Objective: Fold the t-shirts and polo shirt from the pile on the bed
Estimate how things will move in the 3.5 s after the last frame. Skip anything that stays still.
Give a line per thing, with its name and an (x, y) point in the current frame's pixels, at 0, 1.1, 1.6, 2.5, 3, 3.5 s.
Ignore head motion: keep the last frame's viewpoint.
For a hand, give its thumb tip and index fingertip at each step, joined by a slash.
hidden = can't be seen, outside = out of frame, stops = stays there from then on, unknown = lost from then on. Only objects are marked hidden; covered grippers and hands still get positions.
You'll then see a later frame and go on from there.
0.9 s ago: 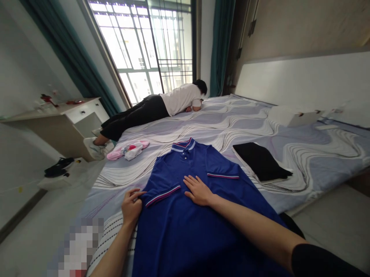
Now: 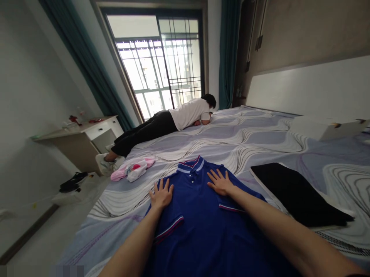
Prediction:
blue polo shirt: (202, 227) (204, 216) (199, 213) (206, 246) (196, 255) (195, 253)
left hand: (172, 185)/(169, 180) (197, 170)/(193, 173) (220, 189)/(217, 187) (136, 244)/(142, 220) (135, 234)/(140, 228) (134, 237)/(142, 227)
right hand: (207, 182)/(207, 173) (210, 165)/(213, 167) (221, 162)/(222, 163) (220, 183)/(218, 178) (160, 188)/(164, 184) (151, 195)/(157, 182)

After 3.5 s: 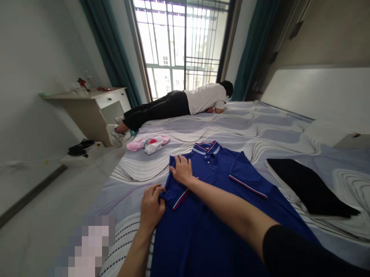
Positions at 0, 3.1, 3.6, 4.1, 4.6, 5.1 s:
blue polo shirt: (214, 219) hidden hidden outside (232, 223) (212, 192)

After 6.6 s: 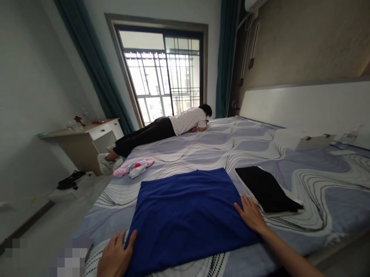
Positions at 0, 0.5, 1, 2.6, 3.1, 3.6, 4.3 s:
blue polo shirt: (186, 214) (189, 219) (192, 244) (193, 248) (191, 233) (188, 220) (191, 218)
left hand: (131, 244)/(131, 231) (123, 258)/(121, 268) (172, 259)/(172, 239) unknown
right hand: (237, 206)/(242, 197) (253, 222)/(257, 232) (212, 248)/(213, 224) outside/(282, 271) (255, 195)/(250, 195) (232, 185)/(234, 184) (212, 199)/(215, 189)

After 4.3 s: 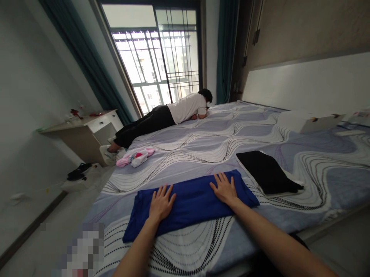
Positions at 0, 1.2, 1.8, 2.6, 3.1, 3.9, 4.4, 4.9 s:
blue polo shirt: (192, 202) (192, 202) (188, 205) (202, 196) (216, 195) (226, 193) (214, 203) (201, 220)
left hand: (174, 197)/(172, 186) (158, 203)/(155, 192) (123, 221)/(129, 213) (120, 221)/(126, 215) (136, 218)/(135, 211) (210, 215)/(203, 198) (184, 224)/(185, 207) (169, 245)/(176, 225)
right hand: (213, 184)/(215, 175) (215, 187)/(218, 177) (179, 232)/(176, 206) (163, 189)/(160, 183) (237, 194)/(236, 192) (243, 190)/(243, 185) (234, 199)/(234, 191) (223, 204)/(225, 201)

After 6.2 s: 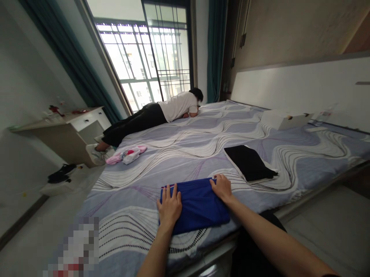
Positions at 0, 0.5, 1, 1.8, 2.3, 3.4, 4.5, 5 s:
blue polo shirt: (194, 204) (192, 204) (193, 203) (190, 205) (200, 216) (276, 165) (247, 164) (253, 163)
left hand: (178, 193)/(176, 184) (179, 192)/(175, 184) (183, 199)/(181, 186) (166, 227)/(157, 218) (185, 225)/(179, 225) (270, 174)/(269, 170) (249, 169)/(249, 173) (244, 168)/(246, 174)
right hand: (210, 179)/(212, 176) (199, 181)/(200, 173) (189, 203)/(189, 189) (206, 212)/(205, 196) (189, 224)/(169, 202) (256, 135)/(253, 131) (233, 145)/(233, 144) (232, 152)/(237, 146)

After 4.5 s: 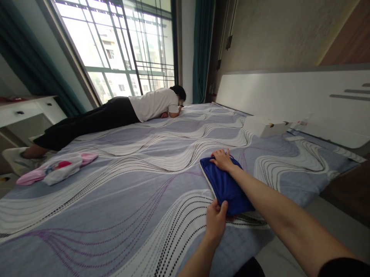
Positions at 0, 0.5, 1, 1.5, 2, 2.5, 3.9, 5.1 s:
blue polo shirt: (227, 185) (234, 185) stops
pink and white t-shirt: (58, 169) (58, 169) (58, 169) (58, 169) (58, 169) (58, 169) (72, 194) (123, 276)
left hand: (228, 200)/(229, 203) (221, 199)/(223, 206) (224, 188)/(213, 177) (221, 188)/(213, 177) (157, 229)/(165, 213) (98, 276)/(101, 247) (111, 216)/(122, 208) outside
right hand: (211, 157)/(212, 156) (210, 169)/(216, 160) (208, 164)/(214, 156) (214, 171)/(220, 163) (205, 181)/(210, 172) (114, 264)/(123, 233) (124, 219)/(129, 206) (182, 265)/(189, 259)

